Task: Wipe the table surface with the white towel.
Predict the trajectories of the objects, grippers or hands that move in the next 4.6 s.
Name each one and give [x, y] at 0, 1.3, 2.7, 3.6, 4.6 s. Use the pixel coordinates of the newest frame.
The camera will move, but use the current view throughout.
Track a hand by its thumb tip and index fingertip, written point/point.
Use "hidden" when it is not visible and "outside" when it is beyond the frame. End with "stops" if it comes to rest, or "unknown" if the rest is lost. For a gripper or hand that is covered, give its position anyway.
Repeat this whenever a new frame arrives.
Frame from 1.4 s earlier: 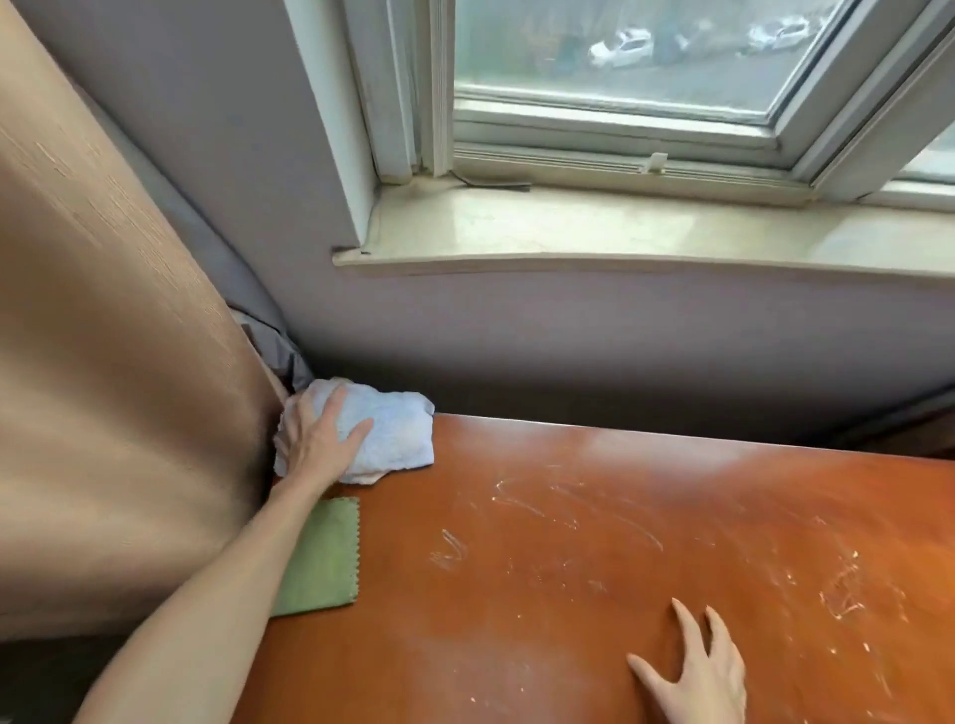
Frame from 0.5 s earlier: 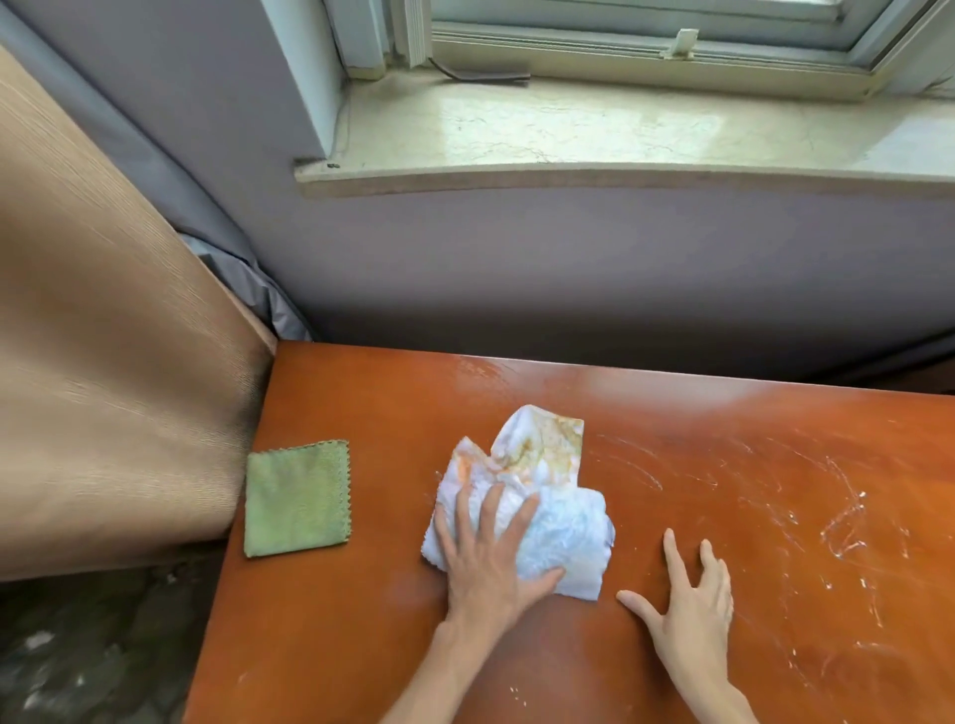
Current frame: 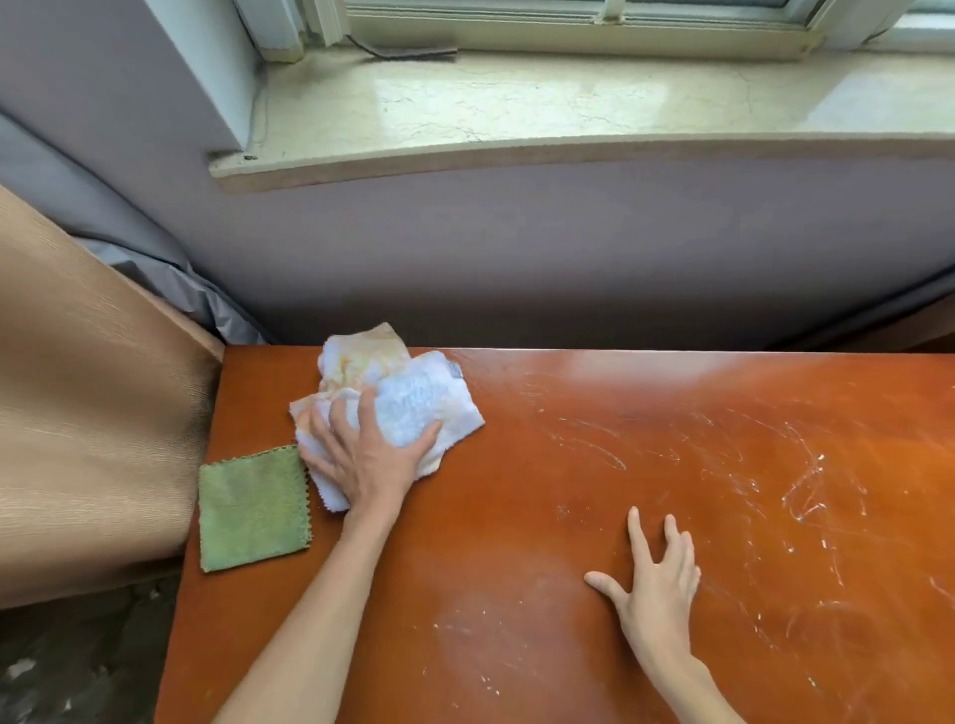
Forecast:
white towel with yellow-orange markings: [384, 417] [428, 443] [595, 405] [769, 575] [673, 428]
left hand: [439, 423]/[374, 392] [457, 396]/[409, 388] [650, 386]/[609, 348] [824, 608]/[821, 545] [716, 396]/[671, 368]
right hand: [588, 567]/[640, 508] [873, 552]/[887, 525] [868, 552]/[888, 521] [877, 557]/[882, 523] outside

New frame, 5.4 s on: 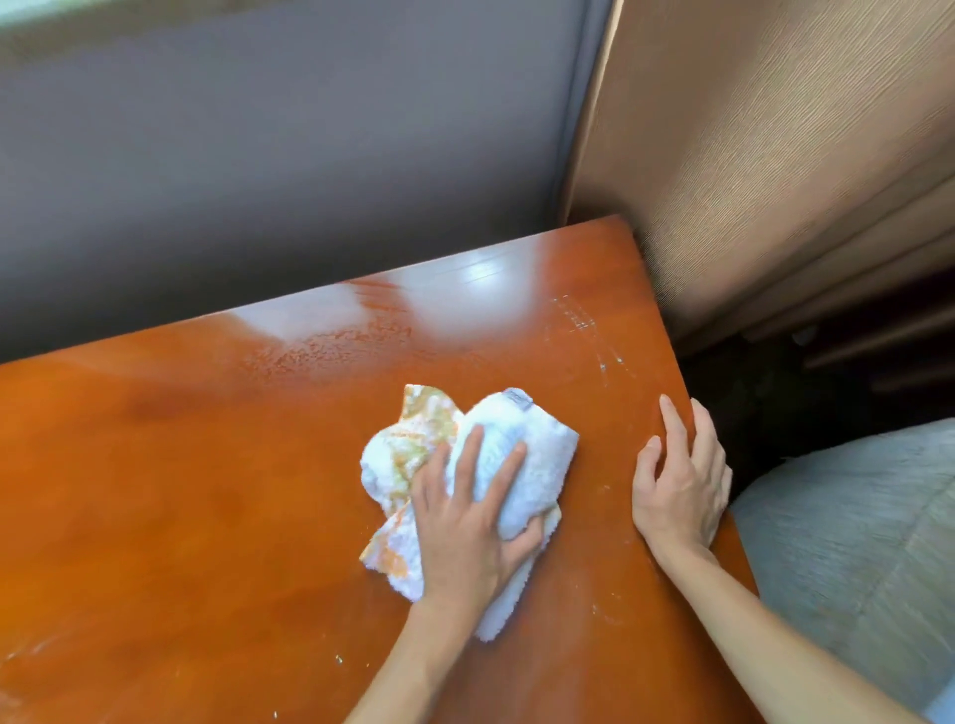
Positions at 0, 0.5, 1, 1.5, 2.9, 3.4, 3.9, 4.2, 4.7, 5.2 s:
white towel with yellow-orange markings: [466, 500] [489, 273] [563, 431] [502, 308] [506, 423] [635, 667] [520, 552] [554, 513] [613, 677] outside
left hand: [537, 504]/[517, 444] [561, 267]/[531, 216] [616, 495]/[634, 425] [571, 309]/[548, 255] [585, 415]/[551, 353] [715, 695]/[698, 618] [588, 537]/[545, 475] [636, 500]/[591, 444] [702, 723]/[675, 642] [396, 695]/[336, 641]
right hand: [654, 439]/[669, 402] [653, 442]/[667, 402] [670, 444]/[691, 410] [667, 442]/[681, 403] [733, 552]/[732, 499] [755, 563]/[726, 513] [758, 551]/[724, 513] [755, 550]/[725, 514] [733, 562]/[743, 514] [549, 596]/[546, 537]

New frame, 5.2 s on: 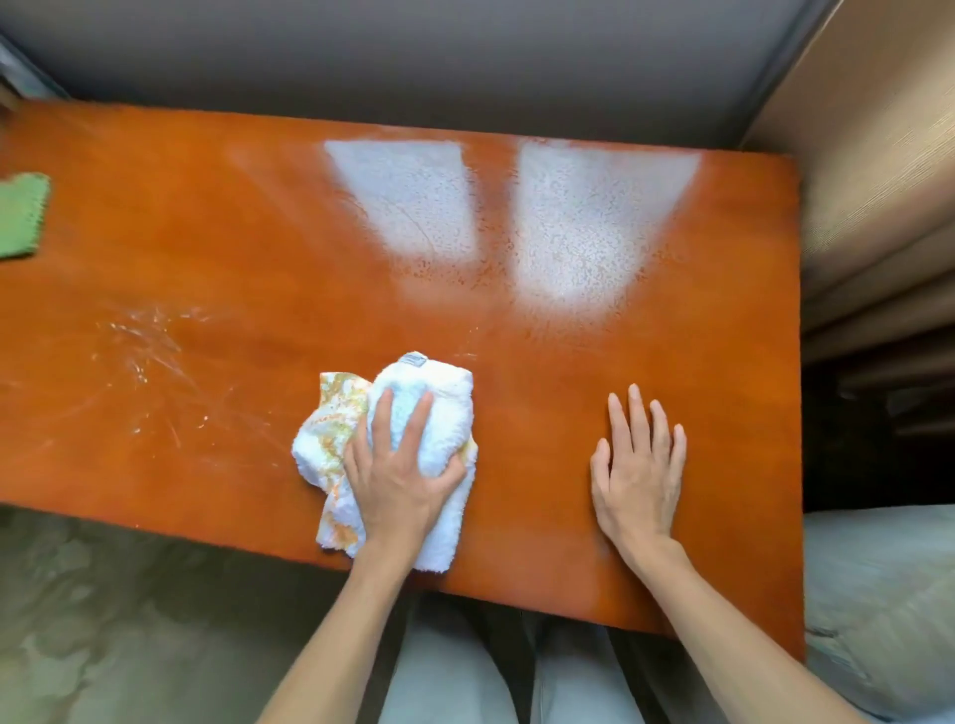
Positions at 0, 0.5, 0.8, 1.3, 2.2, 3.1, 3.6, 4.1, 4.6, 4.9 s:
white towel with yellow-orange markings: [391, 460] [389, 354] [530, 461] [404, 482] [489, 422] [110, 350] [312, 286] [207, 421] [90, 332] [116, 289]
left hand: [458, 452]/[426, 396] [468, 342]/[431, 296] [603, 489]/[592, 418] [469, 482]/[446, 421] [555, 468]/[541, 389] [176, 326]/[129, 297] [369, 289]/[342, 240] [272, 419]/[243, 367] [158, 323]/[120, 276] [178, 276]/[141, 231]
right hand: [605, 442]/[619, 399] [603, 443]/[620, 396] [612, 443]/[631, 409] [619, 441]/[628, 403] [618, 446]/[630, 408] [389, 382]/[390, 343] [389, 383]/[393, 344] [384, 380]/[394, 350] [364, 363]/[381, 331] [253, 330]/[263, 292]

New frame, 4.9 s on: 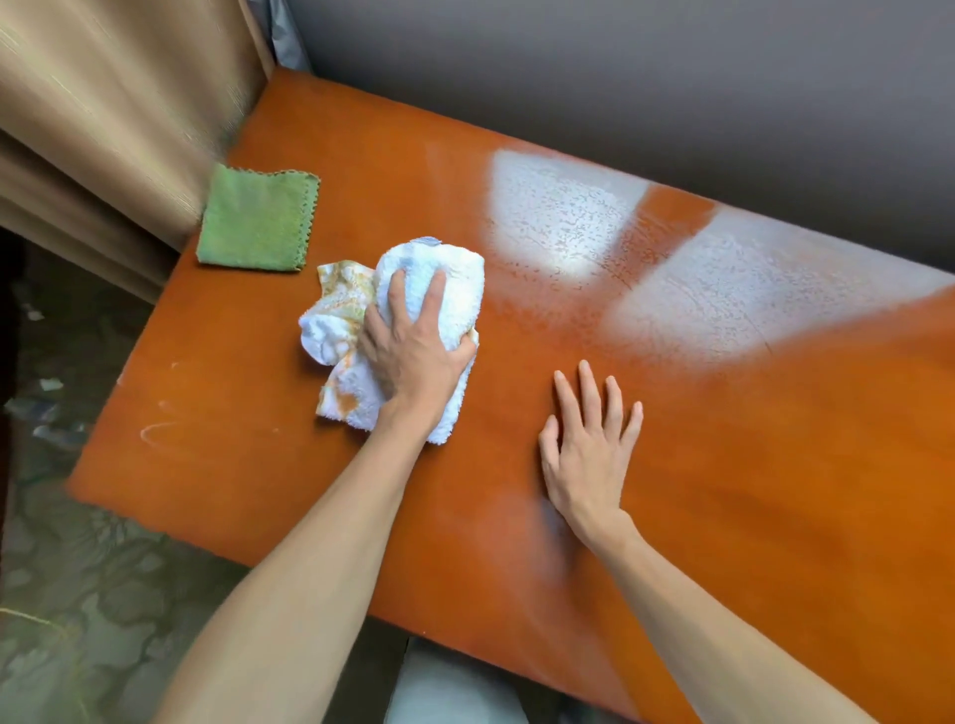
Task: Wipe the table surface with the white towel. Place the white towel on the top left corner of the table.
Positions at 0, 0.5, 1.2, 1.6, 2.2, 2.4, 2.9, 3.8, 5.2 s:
white towel with yellow-orange markings: [398, 339] [473, 422] [176, 406] [236, 452] [461, 415] [575, 575] [350, 534] [223, 350] [365, 378]
green cloth with zigzag edge: [258, 218] [258, 218] [258, 218] [258, 218] [258, 218] [258, 218] [258, 218] [258, 218] [467, 211]
left hand: [468, 336]/[438, 276] [531, 447]/[527, 376] [242, 377]/[176, 336] [309, 432]/[250, 385] [533, 448]/[506, 388] [651, 648]/[638, 563] [385, 549]/[359, 480] [258, 315]/[206, 279] [323, 433]/[379, 391]
right hand: [556, 421]/[565, 375] [563, 421]/[569, 386] [563, 417]/[568, 375] [565, 418]/[567, 375] [634, 409]/[626, 375] [676, 391]/[663, 370] [470, 406]/[472, 366] [442, 364]/[446, 330] [477, 236]/[493, 230]

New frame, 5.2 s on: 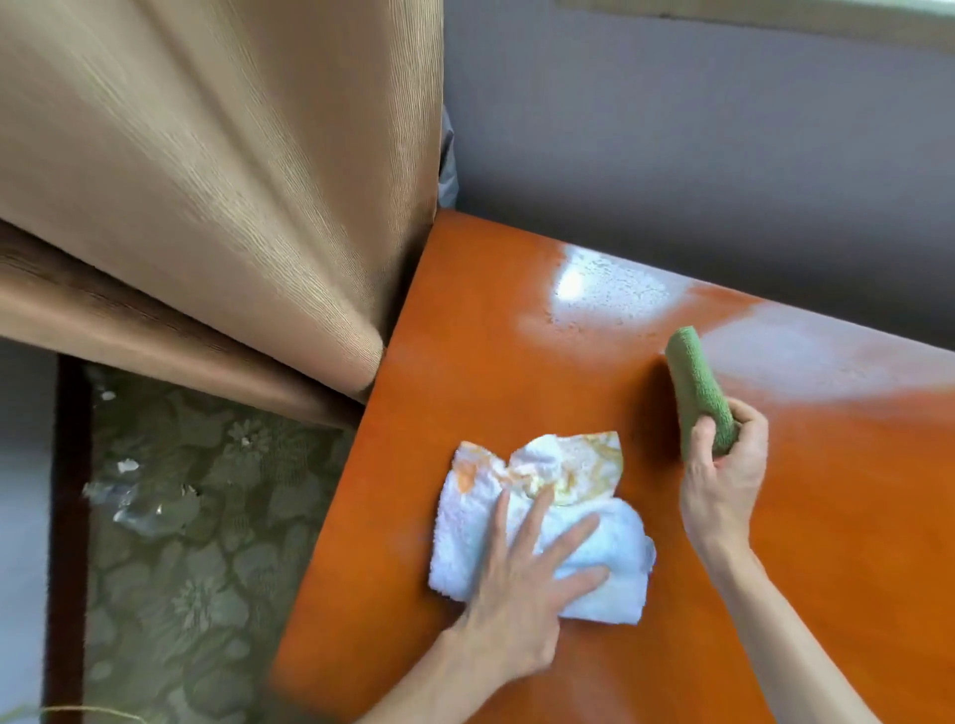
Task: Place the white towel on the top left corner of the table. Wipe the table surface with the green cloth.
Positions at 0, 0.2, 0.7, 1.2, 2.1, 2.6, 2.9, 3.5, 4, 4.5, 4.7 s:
white towel with yellow-orange markings: [542, 528] [500, 526] [480, 285] [484, 273] [484, 298] stops
green cloth with zigzag edge: [698, 394] [681, 400] [641, 427] [602, 455] [488, 722] outside [373, 650] [347, 615] [449, 707] [563, 659] [425, 573]
left hand: [539, 621]/[594, 572] [558, 622]/[563, 551] [511, 349]/[527, 302] [518, 337]/[538, 287] outside/[474, 697] outside [423, 667]/[380, 614] [382, 619]/[358, 567] [487, 710]/[451, 643] [599, 669]/[571, 599] [462, 580]/[428, 526]
right hand: [710, 419]/[713, 403] [686, 432]/[690, 413] [645, 476]/[644, 452] [611, 508]/[603, 489] [666, 721]/[667, 656] outside/[683, 702] outside/[685, 694] outside/[689, 698] stops

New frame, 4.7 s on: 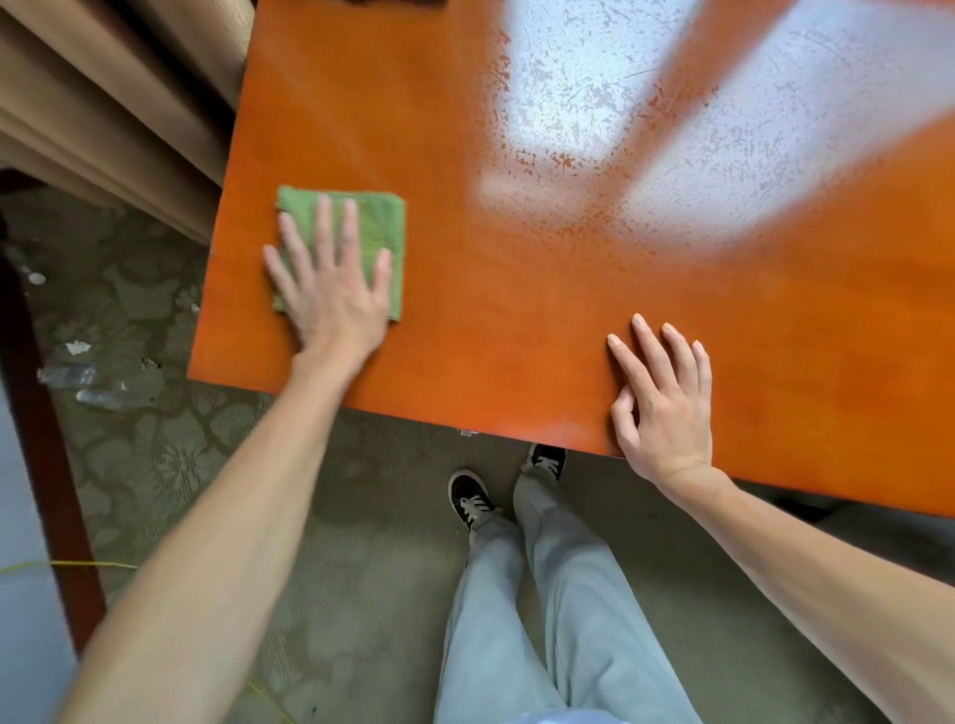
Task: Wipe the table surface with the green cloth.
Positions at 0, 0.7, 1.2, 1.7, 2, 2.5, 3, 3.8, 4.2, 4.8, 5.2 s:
green cloth with zigzag edge: [340, 254] [480, 336] [539, 235] [659, 392] [760, 365] [621, 335] [767, 333] [926, 385] [774, 295] [925, 364] [731, 271]
left hand: [379, 252]/[337, 207] [520, 344]/[487, 292] [577, 247]/[547, 193] [708, 412]/[685, 352] [810, 404]/[807, 344] [674, 347]/[652, 289] [817, 360]/[812, 304] outside [826, 301]/[800, 252] outside [781, 276]/[740, 230]
right hand: [627, 384]/[620, 332] [623, 385]/[617, 333] [742, 370]/[757, 321] [855, 356]/[865, 313] [873, 358]/[883, 313] [860, 360]/[872, 315] [913, 364]/[924, 316] outside outside outside outside

